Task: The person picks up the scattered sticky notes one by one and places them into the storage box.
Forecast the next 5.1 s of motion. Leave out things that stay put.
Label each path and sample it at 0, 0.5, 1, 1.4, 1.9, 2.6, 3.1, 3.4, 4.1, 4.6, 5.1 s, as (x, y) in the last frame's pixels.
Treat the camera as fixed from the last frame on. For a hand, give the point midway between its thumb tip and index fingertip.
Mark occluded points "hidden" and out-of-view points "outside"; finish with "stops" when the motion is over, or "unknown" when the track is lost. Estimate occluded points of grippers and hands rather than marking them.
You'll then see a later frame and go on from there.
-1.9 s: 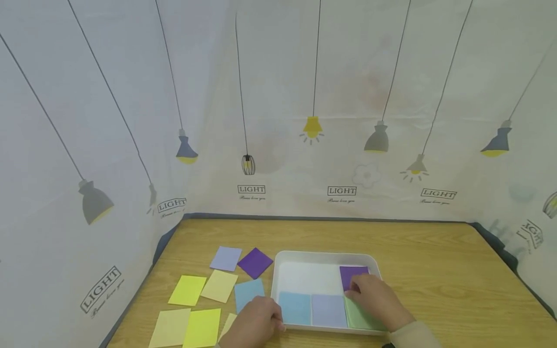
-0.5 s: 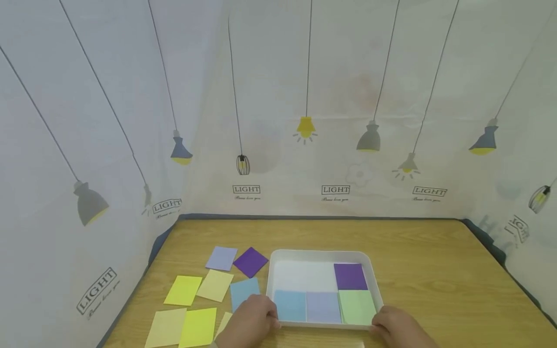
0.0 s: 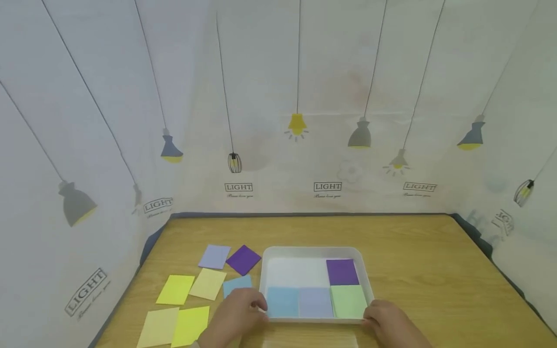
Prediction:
light blue sticky note: (238, 289) (238, 289) (239, 292) (239, 292) (239, 293) (239, 292) (241, 278) (247, 276) (272, 285) (279, 292) (281, 299)
left hand: (269, 308) (248, 289) (242, 279) (242, 278) (242, 279) (243, 275) (247, 262) (255, 260) (276, 269) (285, 274) (288, 280)

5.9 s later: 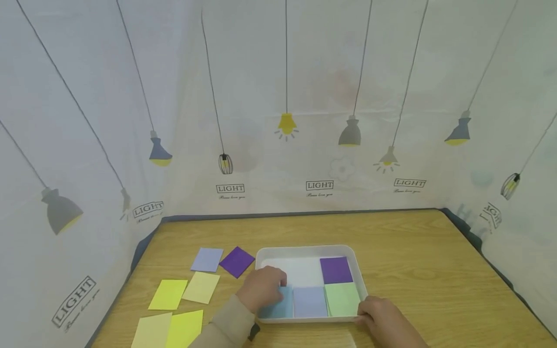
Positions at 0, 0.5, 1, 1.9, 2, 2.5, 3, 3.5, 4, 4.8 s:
left hand: (283, 288) (281, 287) (282, 287) (263, 254) (257, 251) (236, 250) (214, 253) (206, 250) stops

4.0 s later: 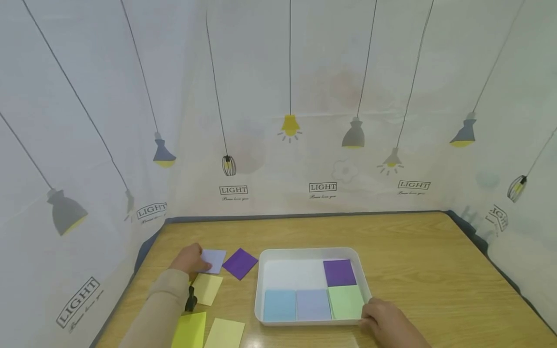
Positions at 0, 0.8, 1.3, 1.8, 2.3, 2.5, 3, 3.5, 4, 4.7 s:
lavender sticky note: (211, 261) (210, 260) (211, 256) (222, 251) (240, 248) (247, 248) (261, 251) (276, 262) (291, 274) (310, 297)
left hand: (210, 257) (209, 254) (207, 244) (219, 237) (237, 234) (244, 234) (260, 237) (277, 246) (291, 256) (309, 278)

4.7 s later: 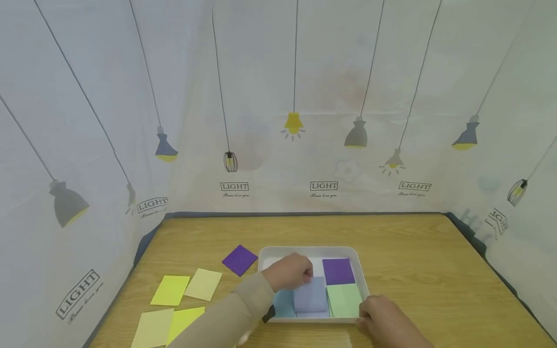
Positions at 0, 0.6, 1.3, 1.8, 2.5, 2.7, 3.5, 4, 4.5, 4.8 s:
left hand: (309, 276) (308, 283) (309, 285) (306, 281) (285, 249) (273, 241) (243, 250) (241, 256) (240, 255) (238, 251)

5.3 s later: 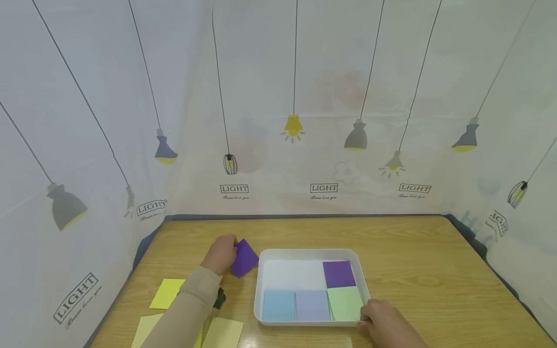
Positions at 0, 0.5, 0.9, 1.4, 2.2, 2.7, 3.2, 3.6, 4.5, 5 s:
dark purple sticky note: (243, 258) (243, 252) (251, 247) (280, 249) (313, 264) (327, 271) (332, 272) (333, 271) (337, 272) (340, 271)
left hand: (239, 244) (240, 238) (249, 233) (274, 234) (309, 247) (324, 252) (331, 252) (331, 251) (334, 259) (336, 260)

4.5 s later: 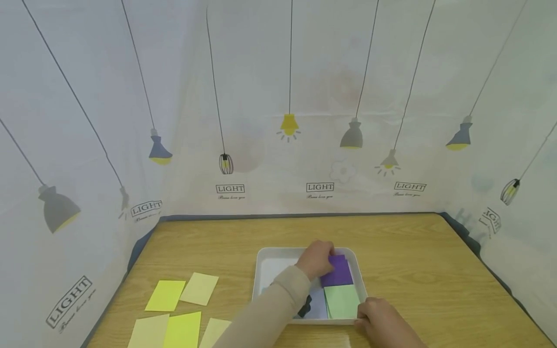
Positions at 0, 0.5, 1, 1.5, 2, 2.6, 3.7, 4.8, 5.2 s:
pale yellow sticky note: (215, 332) (215, 332) (215, 332) (215, 332) (215, 332) (215, 332) (215, 332) (213, 344) (211, 341)
left hand: (331, 258) (333, 259) (333, 262) (330, 262) (324, 259) (304, 263) (257, 278) (232, 321) (232, 317)

